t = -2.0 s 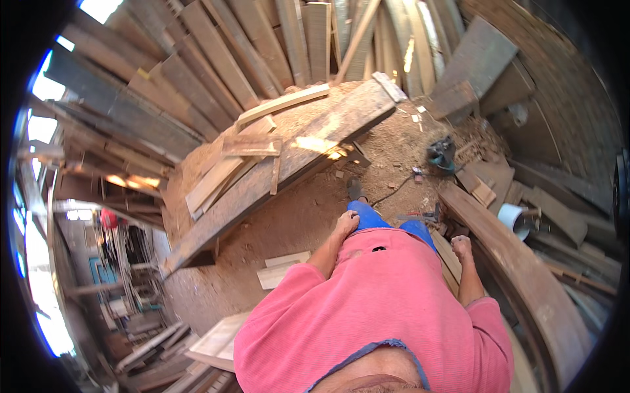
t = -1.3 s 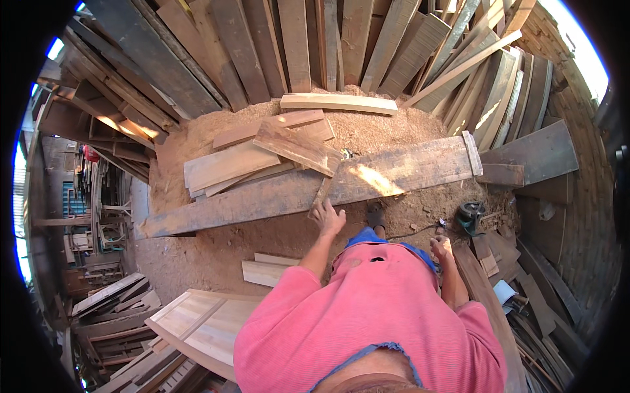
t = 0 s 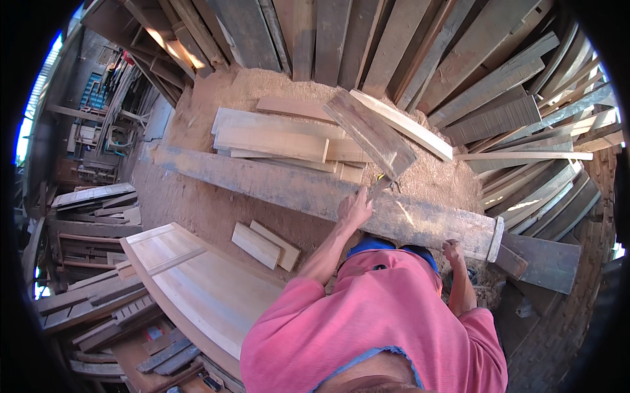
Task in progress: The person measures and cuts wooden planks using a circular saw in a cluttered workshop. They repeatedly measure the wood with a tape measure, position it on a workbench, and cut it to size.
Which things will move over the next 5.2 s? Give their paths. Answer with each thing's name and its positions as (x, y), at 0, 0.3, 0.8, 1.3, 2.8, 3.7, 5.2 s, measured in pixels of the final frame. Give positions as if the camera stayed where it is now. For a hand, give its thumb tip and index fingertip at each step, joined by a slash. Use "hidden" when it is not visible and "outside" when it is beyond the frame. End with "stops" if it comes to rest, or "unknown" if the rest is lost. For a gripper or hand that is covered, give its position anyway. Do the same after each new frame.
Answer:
reddish wooden T-shaped saw guide: (370, 135) (344, 103) (350, 108) (362, 122) stops
wide pale wooden board: (271, 124) (271, 124) (271, 124) (271, 124) (271, 124) (271, 124) (261, 148)
short pale wooden plank: (273, 142) (273, 142) (273, 142) (273, 142) (276, 149) (260, 107) (259, 87)
long narrow pale plank: (337, 149) (337, 149) (337, 149) (337, 149) (346, 166) (310, 131) (263, 92)
left hand: (369, 201)/(363, 191) (363, 145)/(354, 136) (383, 135)/(371, 129) (358, 171)/(358, 167) (292, 157)/(295, 164) (257, 112)/(263, 114) (270, 140)/(261, 160)
right hand: (444, 244)/(442, 246) (432, 241)/(430, 246) (420, 229)/(420, 232) (406, 190)/(408, 189) (389, 151)/(394, 155) (352, 130)/(356, 112) (317, 162)/(320, 152)

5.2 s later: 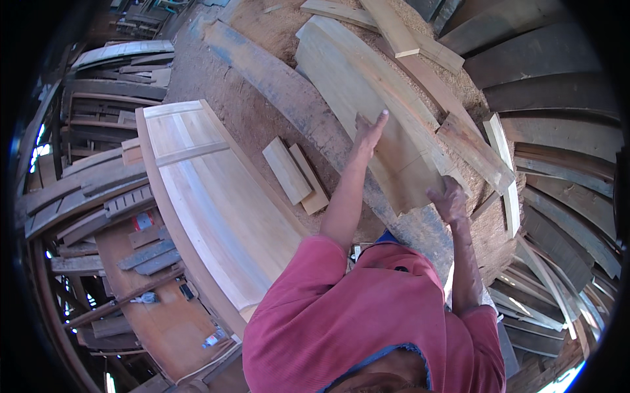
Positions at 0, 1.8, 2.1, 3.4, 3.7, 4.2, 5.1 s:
wide pale wooden board: (372, 118) (371, 202) (371, 197) (466, 319) (473, 320) (474, 317) (480, 326)
left hand: (386, 112)/(355, 116) (344, 188)/(348, 187) (328, 185)/(338, 184) (423, 273)/(418, 269) (438, 303)/(433, 302) (412, 240)/(407, 218) (417, 247)/(413, 227)
right hand: (429, 191)/(438, 178) (424, 262)/(428, 262) (428, 256)/(427, 258) (477, 328)/(473, 325) (486, 335)/(487, 335) (468, 332)/(464, 328) (475, 340)/(475, 329)

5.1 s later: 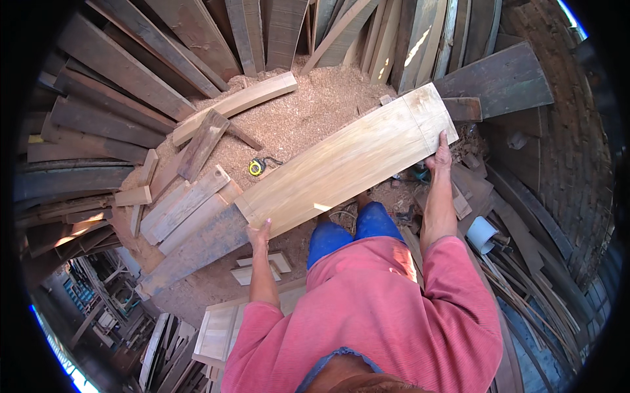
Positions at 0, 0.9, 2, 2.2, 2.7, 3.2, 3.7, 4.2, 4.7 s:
wide pale wooden board: (349, 159) (348, 156) (346, 142) (344, 142) (346, 148) (339, 149) (337, 151) (343, 159) (342, 160)
left hand: (270, 219)/(255, 218) (266, 210)/(261, 211) (269, 201)/(266, 197) (267, 202)/(264, 200) (268, 206)/(264, 203) (264, 208)/(261, 205) (264, 209)/(260, 204) (270, 213)/(251, 199) (282, 189)/(257, 176)
right hand: (442, 128)/(432, 124) (374, 209)/(381, 209) outside outside outside (372, 220)/(363, 224) (361, 231)/(364, 231) (354, 215)/(357, 217) (301, 156)/(305, 156)

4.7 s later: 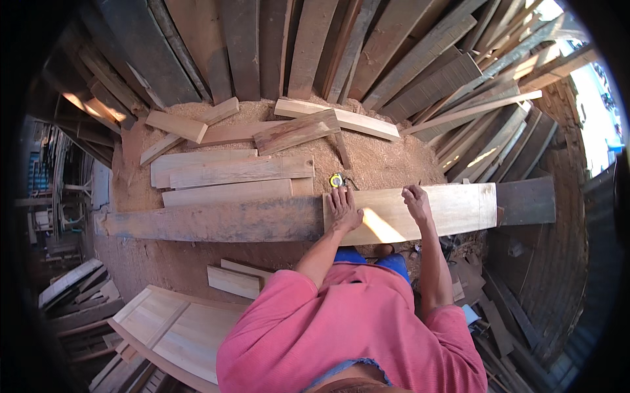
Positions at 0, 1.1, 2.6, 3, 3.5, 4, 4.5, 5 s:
reddish wooden T-shaped saw guide: (297, 132) (320, 114) (449, 201) (461, 192) (473, 197) stops
wide pale wooden board: (411, 212) (402, 194) stops
left hand: (361, 210)/(346, 188) (362, 206)/(348, 193) (376, 221)/(373, 198) (425, 243)/(443, 221) (436, 239)/(453, 227) stops
right hand: (404, 191)/(403, 193) (358, 133)/(358, 140) (431, 242)/(427, 242) (442, 226)/(438, 226) (453, 228)/(451, 225) (453, 228)/(452, 225) (453, 227)/(451, 224) (429, 298)/(425, 298)

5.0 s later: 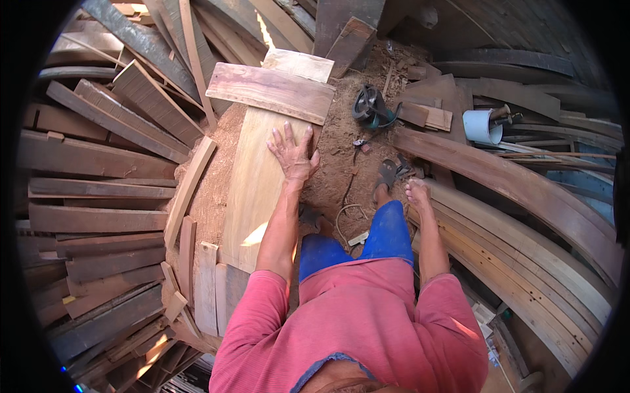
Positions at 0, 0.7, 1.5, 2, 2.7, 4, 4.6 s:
teal circular saw: (373, 108) (373, 108) (376, 110) (385, 108) (404, 117) (347, 100) (344, 95)
left hand: (317, 153)/(312, 128) (311, 164)/(307, 139) (315, 167)/(313, 145) (315, 168)/(310, 144) (320, 162)/(315, 136) (364, 234)/(351, 236) (406, 252)/(403, 260)
right hand: (408, 178)/(406, 181) (393, 156)/(395, 155) (370, 140)/(367, 134) (384, 126)/(387, 118) (410, 141)/(414, 136) (356, 115)/(355, 106) (354, 105)/(352, 99)

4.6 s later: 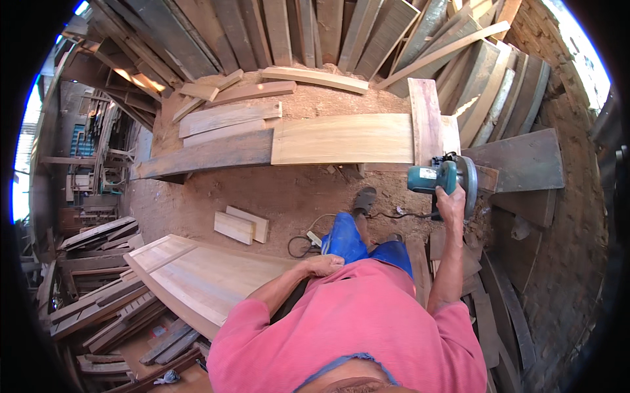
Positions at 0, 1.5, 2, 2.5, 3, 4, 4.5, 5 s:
teal circular saw: (445, 179) (448, 183) (448, 185) (440, 176) (435, 169) (444, 191) (453, 196) (440, 172)
left hand: (344, 269)/(336, 271) (383, 175)/(402, 167) (383, 179)/(395, 156) stops
right hand: (441, 187)/(444, 185) (436, 202)/(442, 197) (438, 206)/(443, 201) (431, 200)/(437, 196) (427, 197)/(430, 193) (434, 217)/(439, 210) (442, 219)/(448, 215) (431, 197)/(436, 193)

